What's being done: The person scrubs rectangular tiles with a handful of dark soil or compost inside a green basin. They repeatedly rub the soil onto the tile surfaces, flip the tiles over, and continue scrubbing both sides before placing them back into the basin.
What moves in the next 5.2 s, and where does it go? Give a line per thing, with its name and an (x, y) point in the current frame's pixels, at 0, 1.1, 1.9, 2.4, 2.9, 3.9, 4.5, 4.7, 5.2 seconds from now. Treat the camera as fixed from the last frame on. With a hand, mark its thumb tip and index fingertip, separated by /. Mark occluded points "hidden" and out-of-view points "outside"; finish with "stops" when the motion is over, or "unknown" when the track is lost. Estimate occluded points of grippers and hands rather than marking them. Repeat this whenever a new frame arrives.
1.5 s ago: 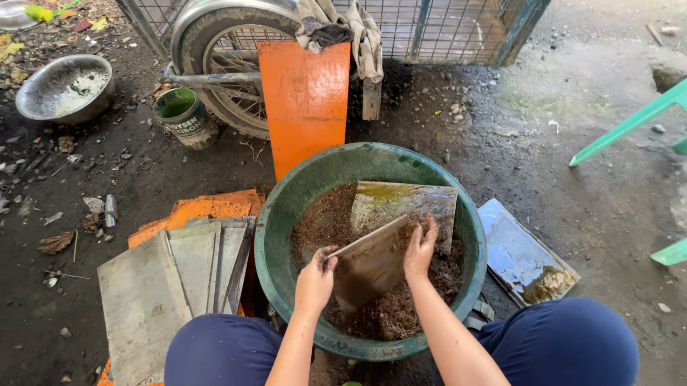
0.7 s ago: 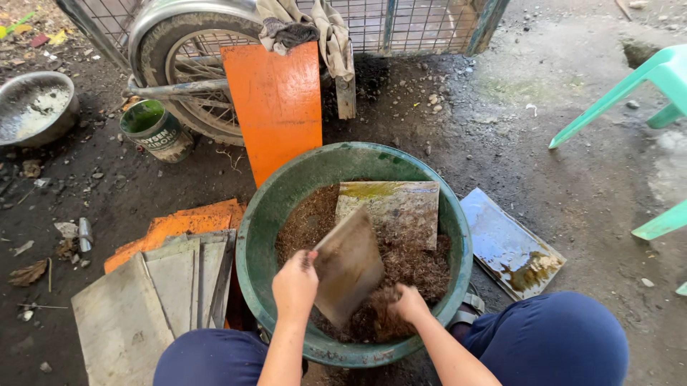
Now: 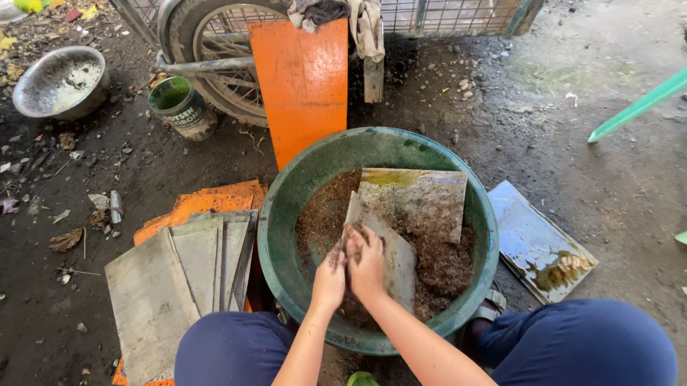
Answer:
grey rectangular tile: (384, 252) (379, 260) (362, 268) (367, 267) (358, 246) (320, 267) (315, 269) (314, 265) (355, 278)
handful of dark soil: (354, 238) (352, 251) (368, 231) (380, 261) hidden hidden hidden (396, 282) (347, 272)
left hand: (342, 254)/(343, 244) (337, 259)/(340, 253) (333, 254)/(324, 248) (343, 268)/(329, 253) (325, 260)/(315, 248) (295, 259)/(285, 247) (287, 267)/(269, 248) (287, 263)/(273, 239) (325, 261)/(320, 253)
right hand: (350, 241)/(353, 229) (349, 264)/(350, 249) (364, 231)/(361, 230) (376, 261)/(379, 255) (423, 228)/(421, 224) (365, 333)/(374, 292) (393, 319)/(382, 303) (398, 295)/(400, 270) (339, 279)/(355, 258)

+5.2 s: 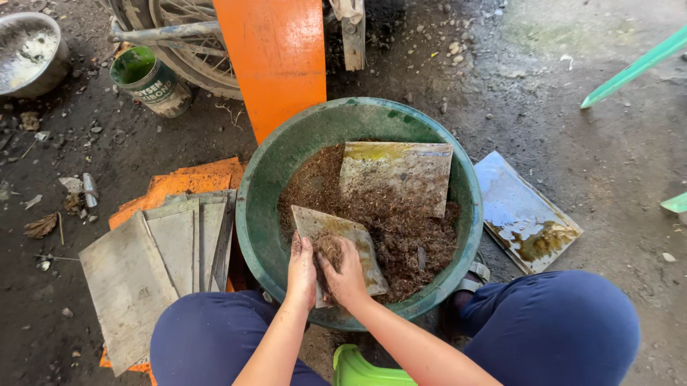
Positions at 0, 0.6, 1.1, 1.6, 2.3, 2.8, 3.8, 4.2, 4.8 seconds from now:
grey rectangular tile: (338, 255) (333, 260) (333, 256) (344, 265) (337, 254) (341, 250) (338, 251) (337, 252) (325, 252)
handful of dark soil: (330, 250) (330, 247) (361, 249) (364, 226) (328, 226) (374, 269) (368, 263) (367, 265) (377, 230)
left hand: (306, 240)/(302, 231) (297, 243)/(296, 240) (299, 241)/(305, 239) (315, 251)/(317, 246) (307, 239)/(320, 235) (303, 233)/(312, 227) (303, 234)/(311, 231) (305, 231)/(317, 237) (303, 266)/(308, 253)
right hand: (321, 257)/(338, 236) (327, 253)/(339, 241) (352, 248)/(366, 243) (357, 225)/(362, 222) (326, 225)/(325, 217) (376, 249)/(371, 249) (362, 266)/(370, 260) (360, 263)/(366, 257) (369, 236)/(372, 224)

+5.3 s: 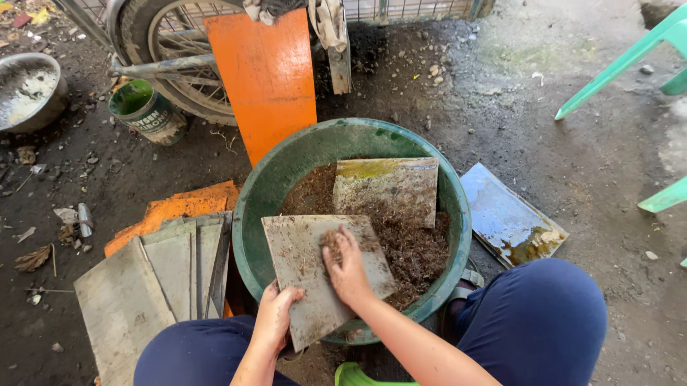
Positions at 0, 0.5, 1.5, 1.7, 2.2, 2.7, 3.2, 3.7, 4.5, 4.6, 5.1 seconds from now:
grey rectangular tile: (324, 274) (309, 274) (301, 258) (324, 260) (337, 273) (320, 265) (306, 258) (298, 263) (257, 278) (259, 277) (270, 280)
handful of dark soil: (334, 246) (394, 221) (361, 224) (319, 234) (388, 208) (308, 252) (379, 242) (379, 244) hidden hidden hidden
left hand: (296, 290)/(300, 283) (263, 298)/(265, 285) (281, 280)/(281, 267) (304, 279)/(306, 264) (309, 307)/(312, 279) (296, 285)/(297, 266) (277, 284)/(273, 267) (260, 289)/(257, 267) (226, 308)/(214, 288) (224, 311)/(215, 292) (241, 304)/(233, 287)
right hand: (329, 246)/(339, 233) (385, 221)/(402, 211) (355, 240)/(356, 220) (315, 241)/(320, 214) (384, 208)/(393, 200) (308, 259)/(307, 233) (375, 240)/(383, 230) (376, 237)/(381, 238) (320, 311)/(311, 293) (339, 316)/(322, 293) (354, 329)/(355, 309)

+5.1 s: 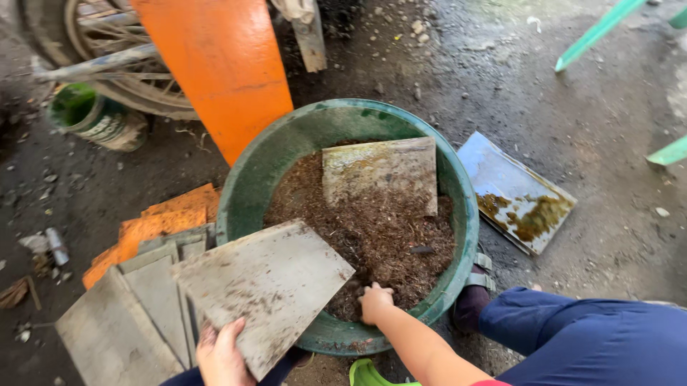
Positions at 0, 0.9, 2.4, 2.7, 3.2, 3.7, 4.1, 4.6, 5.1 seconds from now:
grey rectangular tile: (266, 292) (338, 251) (336, 252) (328, 253) (343, 260) (363, 273) (348, 282) stops
handful of dark soil: hidden (348, 246) (325, 252) (369, 264) (328, 213) hidden hidden hidden hidden
left hand: (238, 324)/(226, 306) (295, 247)/(301, 241) (283, 255)/(297, 244) (276, 254)/(276, 243) (322, 259)/(306, 237) (351, 292)/(339, 262) (316, 275)/(312, 265) stops
right hand: (361, 320)/(360, 298) (341, 247)/(350, 234) (321, 267)/(322, 249) (357, 258)/(357, 255) (322, 218)/(319, 200) (358, 207)/(349, 207) (323, 243)/(320, 245) (331, 232)/(330, 232) (353, 217)/(351, 225)

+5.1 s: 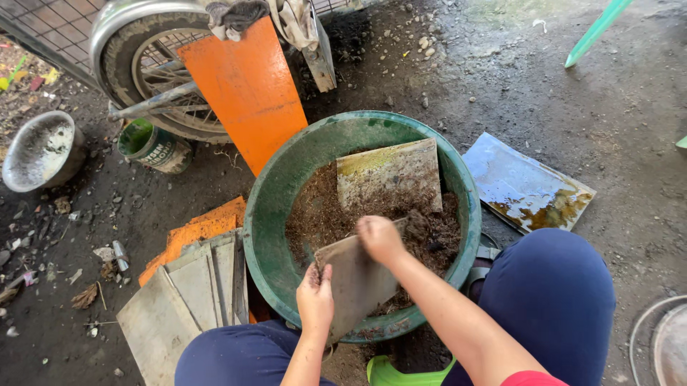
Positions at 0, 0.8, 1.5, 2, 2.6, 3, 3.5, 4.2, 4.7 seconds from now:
grey rectangular tile: (360, 279) (341, 234) (381, 231) (388, 235) (384, 236) (386, 235) (382, 233) (374, 245) (375, 238)
left hand: (329, 267)/(327, 260) (276, 257)/(271, 248) (348, 230)/(347, 224) (356, 231)/(352, 230) (350, 238)/(348, 234) (350, 243)/(349, 237) (342, 228)/(347, 220) (339, 242)/(343, 234) (335, 231)/(342, 219)
right hand: (365, 219)/(365, 228) (423, 160)/(416, 163) (342, 210)/(353, 205) (367, 198)/(377, 196) (373, 197)/(378, 200) (353, 220)/(361, 216) (406, 142)/(394, 160) (396, 181)/(392, 193) (345, 240)/(364, 215)

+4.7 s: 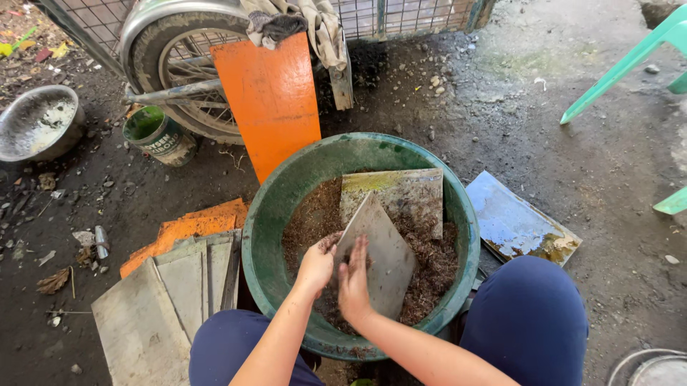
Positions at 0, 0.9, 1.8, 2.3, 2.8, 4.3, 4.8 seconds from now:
grey rectangular tile: (375, 257) (369, 254) (332, 235) (350, 252) (348, 248) (345, 252) (338, 252)
handful of dark soil: hidden hidden hidden (370, 257) (372, 272) (328, 251) (348, 278)
left hand: (337, 245)/(345, 234) (332, 249)/(340, 238) (290, 234)/(291, 232) (325, 244)/(322, 234) (324, 239)/(330, 244) (313, 239)/(318, 233) (306, 240)/(304, 230)
right hand: (347, 255)/(367, 233) (374, 251)/(388, 245) (401, 321)/(396, 290) (362, 271)/(373, 247) (362, 254)/(368, 251) (323, 260)/(324, 242) (339, 286)/(342, 263)

